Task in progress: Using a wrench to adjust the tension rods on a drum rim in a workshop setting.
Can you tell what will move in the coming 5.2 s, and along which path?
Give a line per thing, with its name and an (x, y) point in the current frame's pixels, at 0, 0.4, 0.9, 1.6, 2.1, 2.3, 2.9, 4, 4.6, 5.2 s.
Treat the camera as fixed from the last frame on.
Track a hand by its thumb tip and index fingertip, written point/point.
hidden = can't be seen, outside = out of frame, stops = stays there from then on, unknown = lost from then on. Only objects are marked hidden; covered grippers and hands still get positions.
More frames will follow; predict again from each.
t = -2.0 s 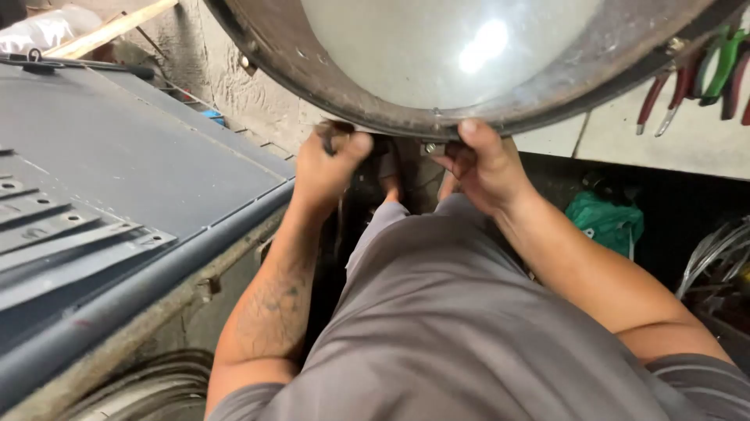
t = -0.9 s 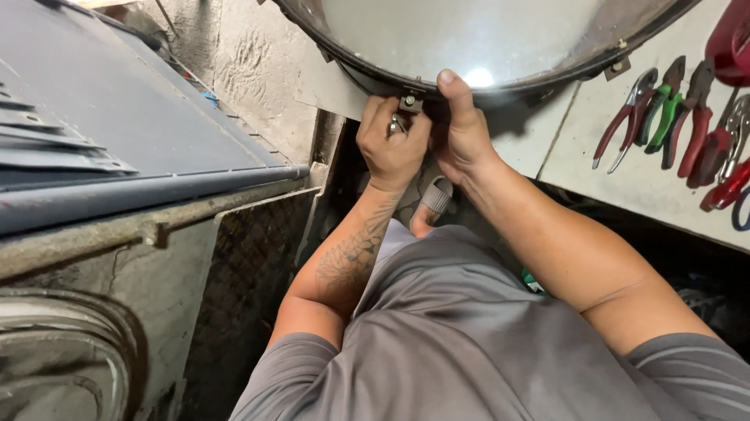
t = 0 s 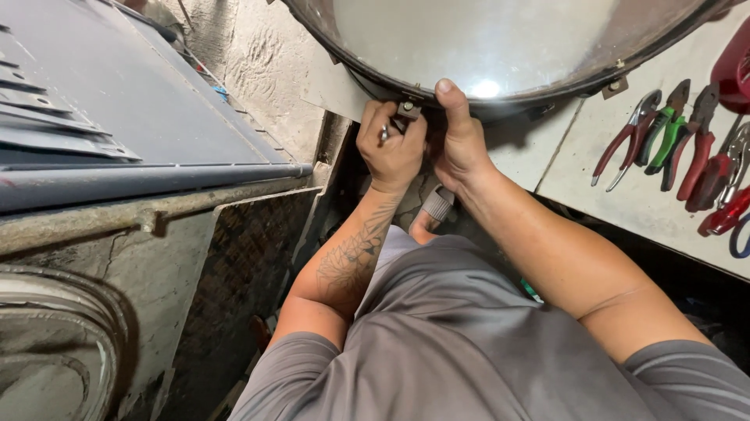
black drum with clear head: (483, 44) (483, 44) (477, 41) (478, 34) (472, 32) (470, 33) (486, 32) stops
silver combination wrench: (386, 133) (384, 134) (386, 132) (388, 129) (389, 127) (387, 131) (402, 134) (410, 161) (396, 162) (399, 159)
left hand: (413, 114)/(404, 112) (415, 116)/(401, 113) (412, 120)/(397, 113) (413, 113)/(402, 113) (408, 112)/(400, 112) (405, 112)/(402, 112) (398, 140)/(402, 136) (406, 133)/(413, 132) (407, 131)/(406, 132) (406, 133)/(407, 132)
right hand: (441, 85)/(419, 95) (441, 80)/(419, 106) (437, 78)/(418, 104) (438, 71)/(419, 104) (436, 72)/(414, 97) (436, 72)/(416, 100) (443, 81)/(421, 105) (445, 84)/(414, 113) (442, 75)/(418, 106) (446, 79)/(424, 100)

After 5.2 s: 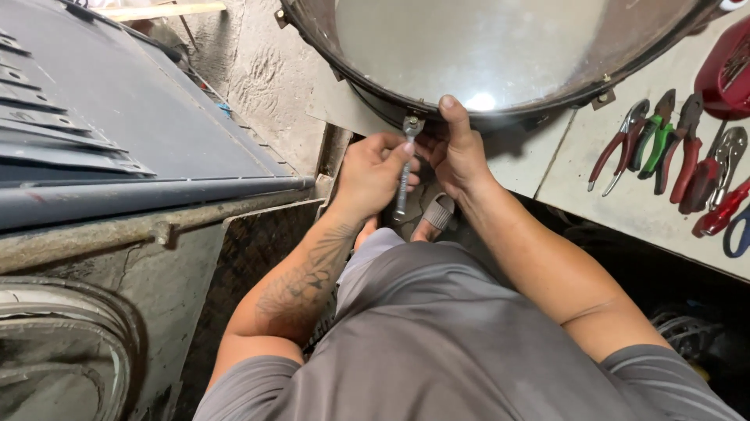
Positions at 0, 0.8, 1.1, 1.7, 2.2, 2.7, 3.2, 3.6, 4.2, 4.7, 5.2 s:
black drum with clear head: (478, 53) (477, 53) (478, 52) (481, 50) (479, 52) (479, 48) (481, 49) (482, 50) (489, 38) (507, 21) (507, 35)
silver combination wrench: (405, 170) (435, 167) (418, 167) (387, 138) (443, 164) (323, 111) (428, 167) (441, 165) (381, 118) (362, 99) (359, 104)
left hand: (411, 145)/(411, 144) (424, 133)/(428, 143) (415, 134)/(418, 144) (396, 139)/(395, 137) (424, 129)/(425, 139) (353, 105)/(362, 107) (422, 134)/(419, 139) (426, 127)/(427, 138) (396, 117)/(390, 107) (397, 68)/(386, 96) (382, 84)/(384, 116)
right hand: (448, 95)/(426, 114) (441, 105)/(416, 136) (441, 97)/(421, 135) (450, 92)/(428, 115) (444, 111)/(424, 140) (445, 100)/(418, 109) (445, 108)/(424, 132) (442, 103)/(425, 138) (447, 90)/(425, 112) (439, 96)/(441, 104) (466, 137)/(453, 130)

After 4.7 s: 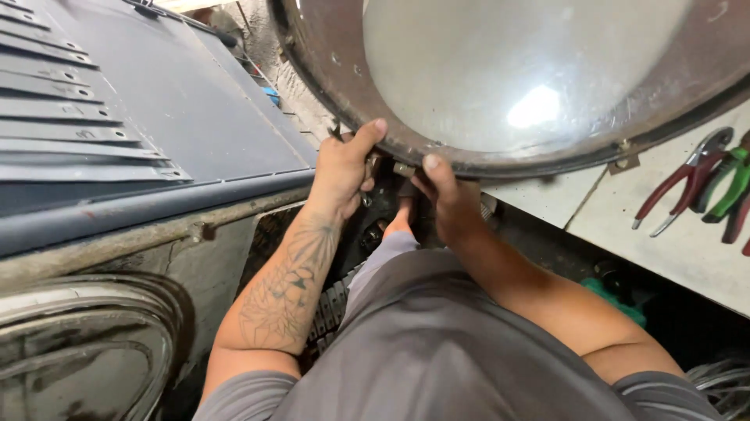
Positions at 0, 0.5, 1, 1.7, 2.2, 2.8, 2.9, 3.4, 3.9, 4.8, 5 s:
black drum with clear head: (510, 72) (519, 77) (507, 86) (391, 157) (396, 140) (394, 147) (396, 146) (413, 147) (425, 138) stops
silver combination wrench: (346, 152) (350, 150) (350, 147) (317, 155) (306, 174) (374, 227) (381, 230) (406, 228) (352, 188) (362, 183) (342, 186)
left hand: (384, 121)/(370, 149) (375, 129)/(376, 161) (376, 126)/(373, 156) (343, 151)/(354, 172) (327, 184)/(349, 187) (376, 206)/(382, 208) (380, 207)/(385, 205) (400, 196)/(393, 206) (351, 192)/(356, 182) (377, 190)/(382, 177) (350, 186)/(350, 182)
right hand: (425, 154)/(442, 145) (457, 191)/(450, 177) (485, 162)/(451, 172) (393, 173)/(385, 168) (403, 173)/(400, 168) (403, 174)/(392, 183) (402, 176)/(399, 179) (409, 171)/(405, 189) (416, 170)/(408, 167) stops

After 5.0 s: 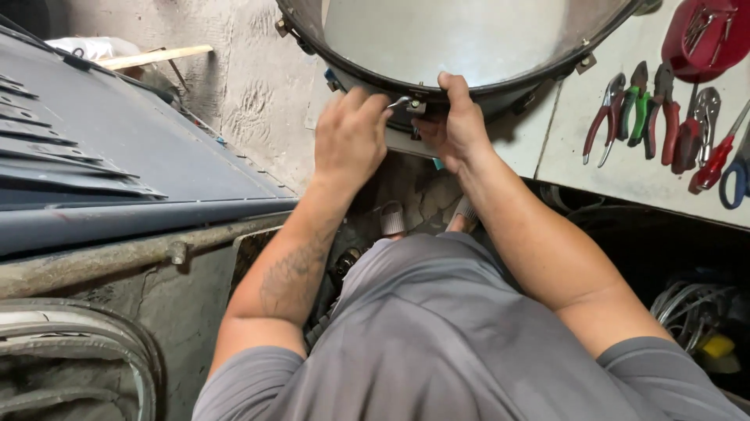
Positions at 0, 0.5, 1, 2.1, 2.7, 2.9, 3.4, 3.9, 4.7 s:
silver combination wrench: (377, 112) (437, 148) (373, 105) (380, 122) (403, 149) (375, 105) (437, 148) (383, 120) (379, 99)
left hand: (385, 110)/(385, 106) (432, 122)/(428, 130) (392, 103)/(386, 101) (387, 124)/(383, 122) (418, 125)/(412, 124) (392, 106)/(387, 102) (431, 120)/(431, 130) (386, 122)/(382, 122) (396, 97)/(387, 97)
right hand: (445, 76)/(427, 95) (445, 73)/(432, 103) (444, 76)/(427, 91) (439, 69)/(439, 94) (443, 77)/(427, 98) (445, 74)/(428, 92) (445, 75)/(435, 116) (440, 72)/(444, 96) (445, 68)/(439, 92)

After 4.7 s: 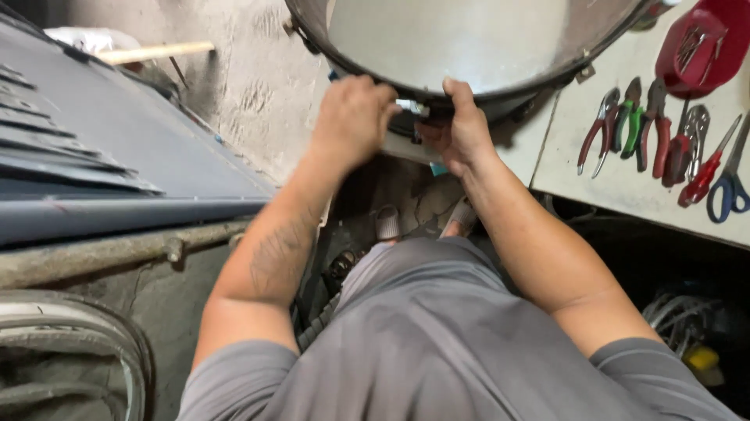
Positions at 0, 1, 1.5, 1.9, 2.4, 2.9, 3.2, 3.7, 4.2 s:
black drum with clear head: (451, 53) (491, 57) stops
silver combination wrench: (381, 105) (417, 130) (416, 131) (470, 158) (483, 153) (425, 124) (418, 130) (442, 156) (448, 160)
left hand: (398, 104)/(388, 104) (436, 127)/(434, 123) (431, 127)/(420, 125) (468, 134)/(462, 137) (468, 121)/(473, 134) (453, 122)/(444, 128) (434, 131)/(432, 126) (455, 127)/(456, 129) (452, 138)/(448, 135)
right hand: (447, 78)/(439, 100) (481, 83)/(471, 111) (485, 80)/(477, 106) (483, 90)/(467, 119) (486, 91)/(468, 121) (489, 81)/(476, 107) (491, 76)/(480, 106) (486, 80)/(466, 106) (488, 75)/(471, 103)

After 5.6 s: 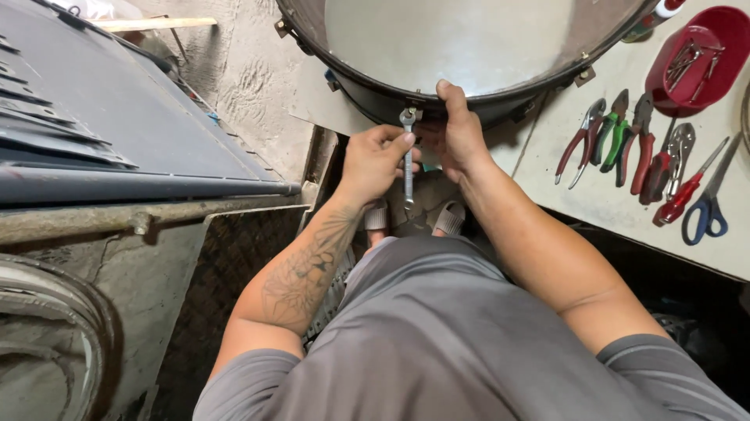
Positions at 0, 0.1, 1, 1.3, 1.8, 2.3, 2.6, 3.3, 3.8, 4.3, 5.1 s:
black drum with clear head: (452, 55) (452, 55) (453, 54) (451, 55) (452, 55) (451, 55) (452, 51) (452, 52) (453, 47) (453, 13) outside
silver combination wrench: (408, 159) (419, 159) (410, 157) (434, 152) (383, 135) (419, 156) (373, 112) (394, 146) (331, 117) (341, 85) outside
left hand: (413, 134)/(411, 135) (418, 133)/(415, 134) (410, 132)/(409, 133) (422, 122)/(424, 127) (391, 132)/(386, 132) (426, 130)/(426, 131) (385, 112)/(382, 104) (406, 131)/(409, 132) (364, 111)/(346, 115) (373, 71)/(357, 82) outside
right hand: (440, 77)/(439, 105) (440, 85)/(429, 110) (441, 78)/(432, 103) (441, 91)/(430, 117) (439, 80)/(435, 105) (438, 88)/(429, 111) (440, 80)/(436, 104) (438, 81)/(431, 104) (442, 79)/(438, 105) (472, 174)/(473, 156) (537, 130)/(542, 132)

